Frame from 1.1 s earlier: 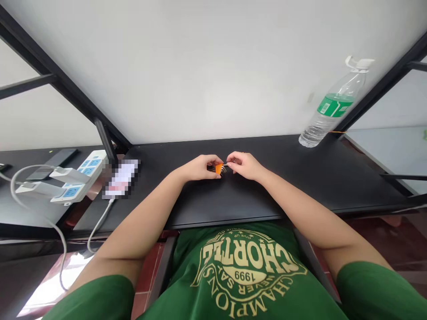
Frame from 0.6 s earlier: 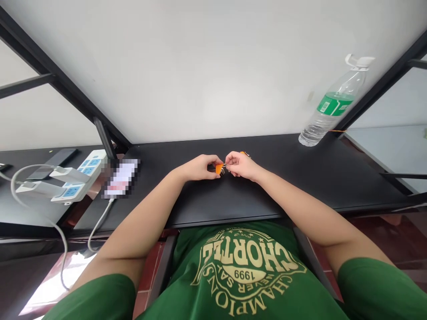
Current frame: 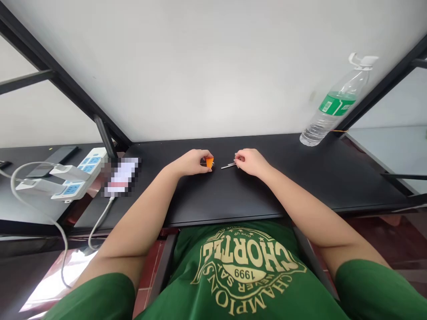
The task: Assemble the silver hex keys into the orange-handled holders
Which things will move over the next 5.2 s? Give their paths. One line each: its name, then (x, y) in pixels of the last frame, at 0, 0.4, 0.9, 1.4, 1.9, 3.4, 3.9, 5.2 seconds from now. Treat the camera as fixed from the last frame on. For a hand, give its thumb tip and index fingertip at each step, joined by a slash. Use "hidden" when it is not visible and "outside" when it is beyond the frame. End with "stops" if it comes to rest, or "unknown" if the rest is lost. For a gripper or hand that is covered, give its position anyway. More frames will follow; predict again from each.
orange hex key holder: (209, 164) (214, 163) (219, 160) (215, 163) (218, 158) (218, 157) (221, 157) (210, 158)
left hand: (210, 170)/(213, 161) (215, 170)/(218, 159) (222, 168)/(224, 156) (217, 171)/(218, 161) (222, 165)/(220, 156) (222, 167)/(222, 153) (223, 166)/(223, 154) (213, 165)/(213, 154)
right hand: (238, 160)/(238, 163) (246, 152)/(242, 153) (222, 164)/(223, 169) (241, 156)/(245, 162) (234, 167)/(233, 161) (240, 161)/(233, 160) (224, 164)/(223, 164) (240, 166)/(247, 170)

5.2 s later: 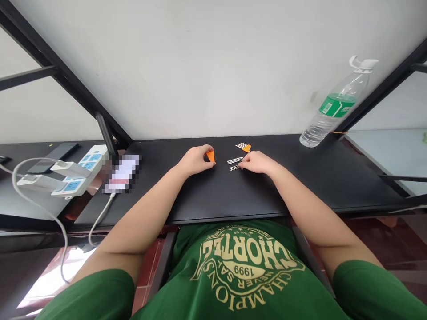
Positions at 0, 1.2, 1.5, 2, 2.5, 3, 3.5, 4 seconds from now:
orange hex key holder: (211, 156) (216, 158) (218, 158) (219, 158) (222, 162) (220, 160) stops
large silver hex key: (234, 159) (238, 159) (238, 153) (229, 153) (226, 157) hidden hidden hidden
long silver hex key: (234, 163) (234, 163) (234, 163) (234, 163) (235, 162) (235, 162) (232, 154) (231, 156)
left hand: (214, 164)/(213, 153) (217, 165)/(219, 154) (221, 167)/(221, 155) (222, 166)/(222, 154) (226, 171)/(227, 159) (223, 168)/(223, 157) stops
right hand: (240, 165)/(247, 170) (246, 163)/(246, 161) (245, 154)/(242, 152) (240, 151)/(234, 154) (234, 163)/(222, 158) (244, 159)/(242, 164) (240, 157)/(239, 159) (239, 156)/(235, 161)

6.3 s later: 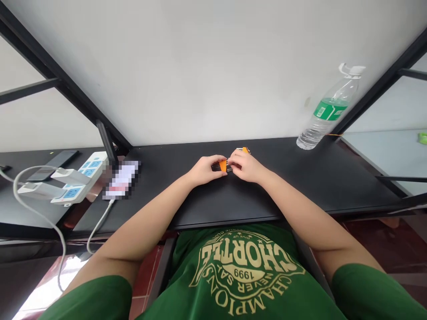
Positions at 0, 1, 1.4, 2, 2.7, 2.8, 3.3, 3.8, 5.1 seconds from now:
medium silver hex key: hidden (239, 167) (229, 163) (229, 163) (226, 164) hidden hidden hidden hidden
right hand: (233, 167)/(231, 169) (245, 172)/(246, 169) (237, 163)/(237, 166) (237, 162)/(235, 165) (230, 168)/(230, 166) (236, 164)/(235, 163) (242, 168)/(241, 171) (239, 168)/(238, 168) (235, 163)/(233, 168)

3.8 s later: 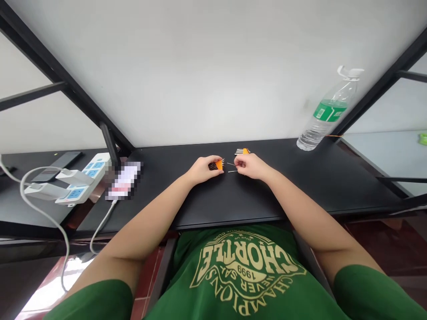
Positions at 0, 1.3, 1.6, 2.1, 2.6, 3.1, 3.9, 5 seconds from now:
right hand: (239, 168)/(238, 169) (236, 164)/(234, 168) (236, 164)/(233, 169) (238, 161)/(235, 166) (236, 162)/(232, 168) (229, 167)/(228, 167) (242, 169)/(241, 172) (243, 171)/(242, 173)

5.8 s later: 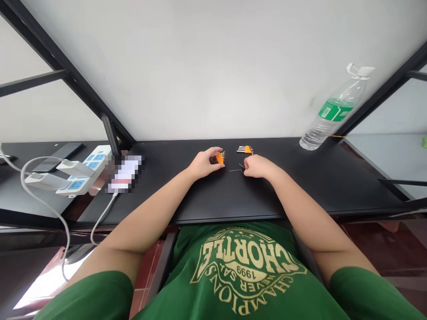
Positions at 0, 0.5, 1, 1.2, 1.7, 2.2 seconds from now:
small silver hex key: (242, 166) (231, 162) (229, 164) (228, 164) (229, 163) hidden
right hand: (248, 174)/(249, 172) (238, 163)/(236, 167) (237, 163)/(233, 167) (235, 165)/(230, 170) (232, 164)/(233, 166) (242, 176)/(242, 176)

